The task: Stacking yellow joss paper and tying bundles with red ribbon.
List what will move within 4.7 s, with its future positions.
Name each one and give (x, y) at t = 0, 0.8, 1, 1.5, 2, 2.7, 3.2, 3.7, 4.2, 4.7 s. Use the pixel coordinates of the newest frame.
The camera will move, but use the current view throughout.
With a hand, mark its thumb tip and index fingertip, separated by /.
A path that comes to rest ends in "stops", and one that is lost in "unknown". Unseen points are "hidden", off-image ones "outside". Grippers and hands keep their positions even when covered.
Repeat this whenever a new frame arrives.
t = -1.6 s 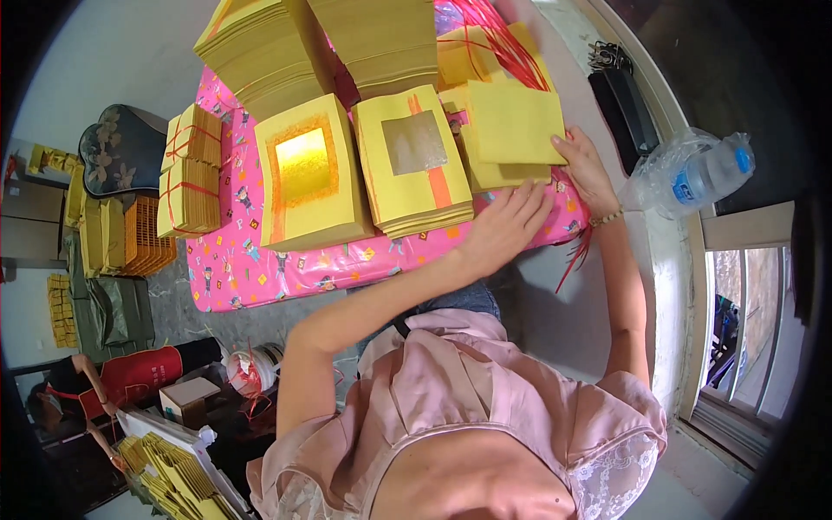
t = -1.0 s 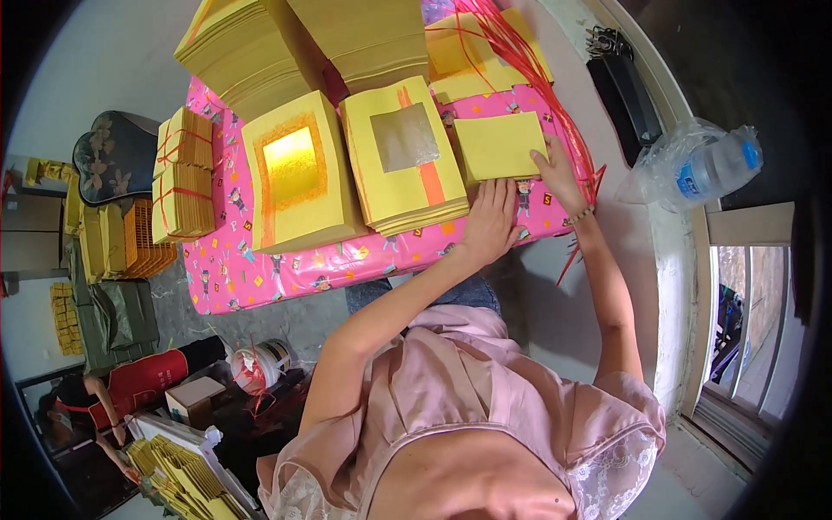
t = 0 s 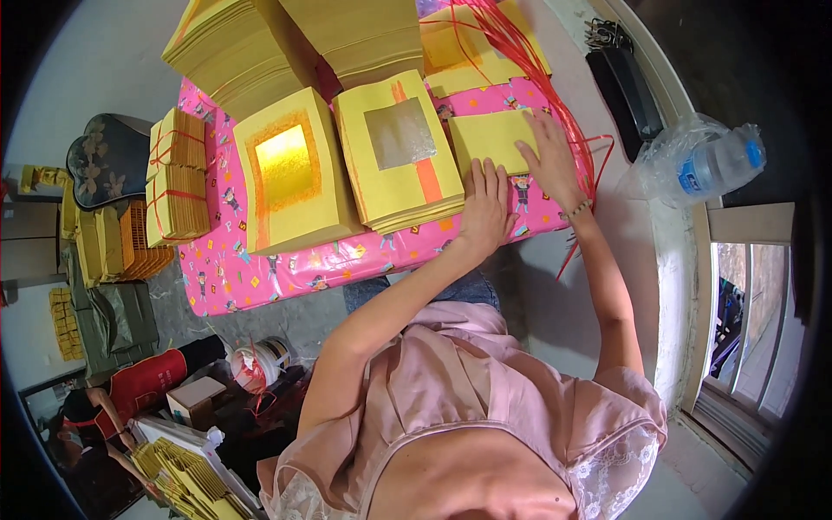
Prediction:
yellow joss paper with silver foil: (399, 146) (399, 146) (399, 146) (398, 145) (399, 143) (397, 136) (386, 118) (392, 106) stops
left hand: (515, 215)/(499, 168) (504, 225)/(509, 181) (464, 221)/(469, 183) (416, 210)/(411, 183) (418, 209)/(410, 192) (417, 197)/(412, 185) (406, 170)/(403, 129) (417, 157)/(399, 101) stops
right hand: (523, 143)/(528, 113) (524, 146)/(524, 120) (527, 149)/(529, 126) (458, 199)/(448, 176) (454, 184)/(457, 177) (451, 189)/(453, 178) (426, 108)/(424, 96) (404, 77)/(405, 68) (381, 84)/(380, 82) (380, 86)/(380, 82)

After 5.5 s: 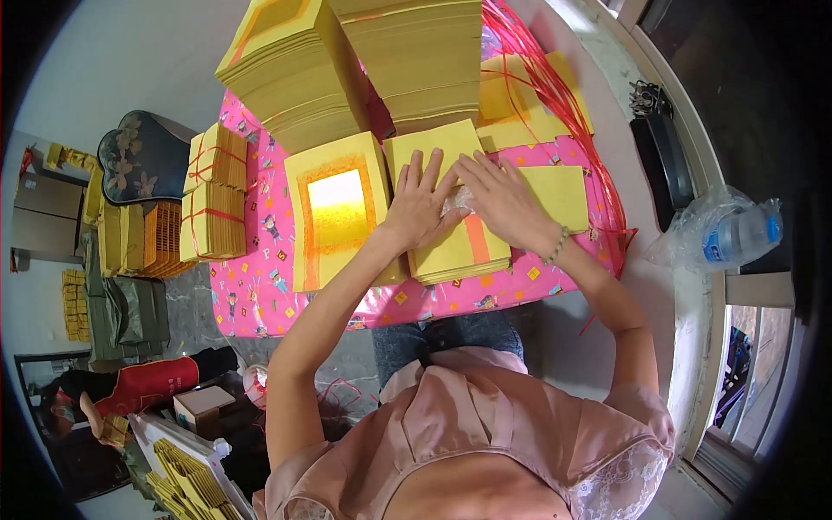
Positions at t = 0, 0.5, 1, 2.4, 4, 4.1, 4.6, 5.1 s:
yellow joss paper with silver foil: (437, 155) (440, 155) (440, 158) (484, 147) (540, 198) stops
left hand: (464, 211)/(454, 163) (466, 212)/(458, 164) (475, 219)/(443, 158) (479, 171)/(490, 134) (541, 258)/(549, 224) (541, 259)/(549, 224) (538, 268)/(548, 228) (506, 286)/(517, 254)
right hand: (471, 200)/(464, 167) (466, 231)/(466, 176) (469, 233)/(473, 177) (532, 145)/(538, 130) (571, 204)/(576, 178) (570, 205)/(576, 178) (554, 215)/(556, 192) (540, 218)/(540, 197)

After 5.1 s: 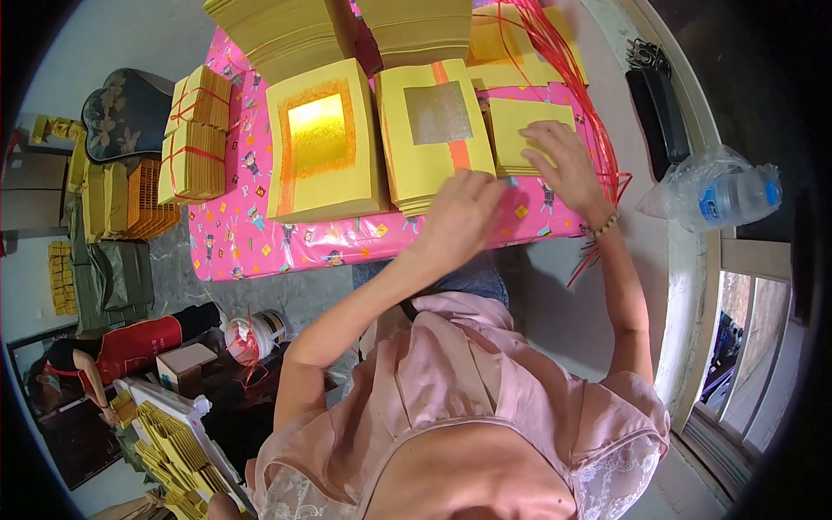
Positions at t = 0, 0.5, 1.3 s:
left hand: (493, 219)/(505, 186) (449, 198)/(451, 172) (451, 188)/(448, 177)
right hand: (530, 154)/(530, 132) (492, 189)/(491, 172) (491, 173)/(493, 170)

